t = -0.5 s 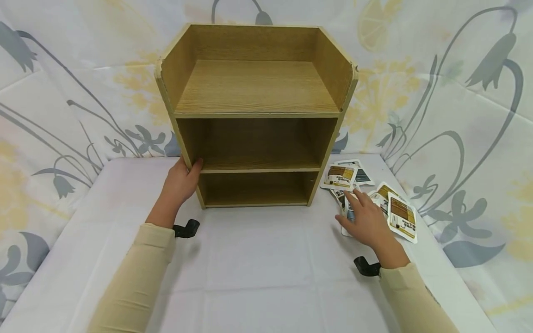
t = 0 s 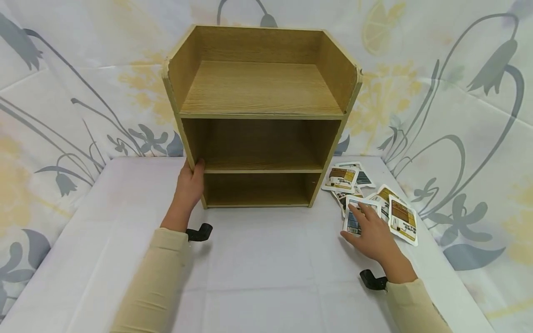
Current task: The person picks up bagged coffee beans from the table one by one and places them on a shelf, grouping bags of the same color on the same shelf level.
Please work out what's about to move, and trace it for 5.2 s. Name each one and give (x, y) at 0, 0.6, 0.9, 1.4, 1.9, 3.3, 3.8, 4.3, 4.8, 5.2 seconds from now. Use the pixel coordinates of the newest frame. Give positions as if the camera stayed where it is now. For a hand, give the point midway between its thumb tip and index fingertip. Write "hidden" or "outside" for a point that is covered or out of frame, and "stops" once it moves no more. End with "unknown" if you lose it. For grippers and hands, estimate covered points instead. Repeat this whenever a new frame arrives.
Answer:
blue and white coffee bag: (361, 216) (361, 218) (360, 219) (362, 210) (364, 201) (371, 172) (372, 163) (367, 152) (357, 134) (344, 120)
right hand: (347, 218) (352, 224) (353, 224) (359, 217) (367, 203) (380, 175) (381, 168) (378, 158) (369, 140) (355, 129)

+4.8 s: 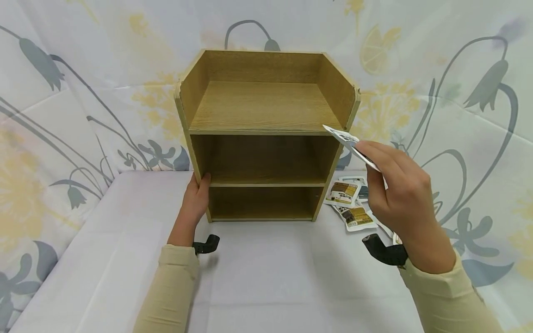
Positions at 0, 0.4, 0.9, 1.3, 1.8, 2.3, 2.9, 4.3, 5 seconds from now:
blue and white coffee bag: (351, 146) (339, 134) (322, 126) (311, 124) (306, 122) (305, 116) (299, 109) stops
right hand: (367, 153) (354, 142) (336, 133) (322, 130) (313, 127) (299, 122) (292, 117) (299, 121) (328, 137)

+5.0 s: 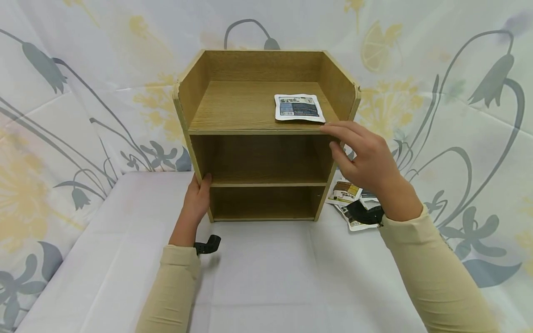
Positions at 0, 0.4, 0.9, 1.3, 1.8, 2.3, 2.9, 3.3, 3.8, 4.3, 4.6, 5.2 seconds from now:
blue and white coffee bag: hidden (366, 190) (366, 190) (366, 190) (366, 190) (366, 190) (364, 188) (361, 188) (359, 188) (355, 185) (358, 187) (366, 191)
right hand: (328, 136) (347, 140) (361, 151) (367, 161) (370, 171) (372, 181) (370, 189) (368, 192) (366, 194) (363, 191) (367, 192) (376, 188)

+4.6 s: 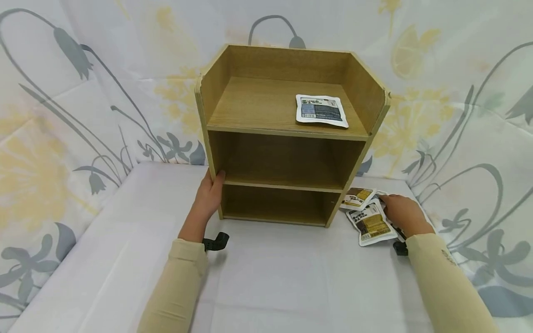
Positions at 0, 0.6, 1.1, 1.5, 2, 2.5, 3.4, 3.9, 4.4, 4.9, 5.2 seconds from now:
blue and white coffee bag: (376, 197) (385, 202) (392, 196) (398, 189) (396, 184) (397, 180) (387, 175) (371, 169) (353, 156) (327, 140) (313, 129)
right hand: (383, 201) (393, 199) (407, 191) (413, 185) (415, 179) (421, 175) (416, 169) (401, 164) (386, 153) (363, 135) (346, 122)

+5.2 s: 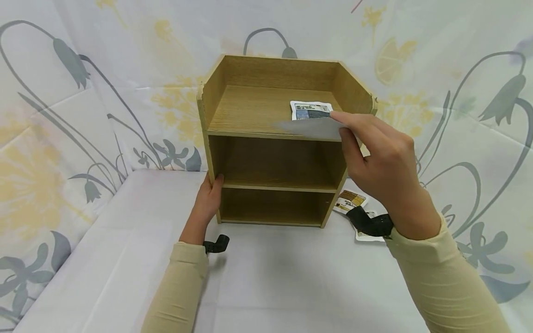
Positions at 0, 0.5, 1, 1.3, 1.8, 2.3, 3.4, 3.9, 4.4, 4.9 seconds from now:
blue and white coffee bag: (312, 129) (287, 119) (270, 120) (261, 120) (255, 119) (254, 114) stops
right hand: (339, 123) (307, 115) (285, 117) (274, 120) (262, 124) (257, 121) (258, 123) (273, 137) (293, 149) (313, 163)

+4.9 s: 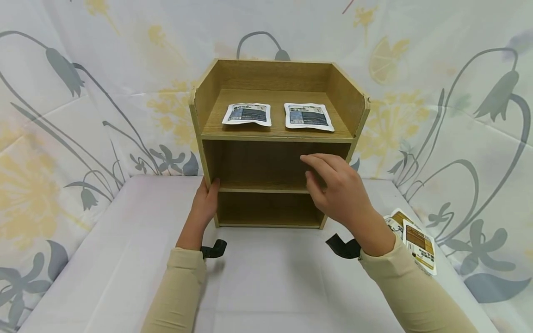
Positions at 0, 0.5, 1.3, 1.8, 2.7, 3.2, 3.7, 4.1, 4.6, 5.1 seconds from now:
right hand: (307, 165) (324, 177) (346, 191) (350, 195) (341, 199) (340, 201) (337, 204) (336, 205) (339, 203) (344, 198)

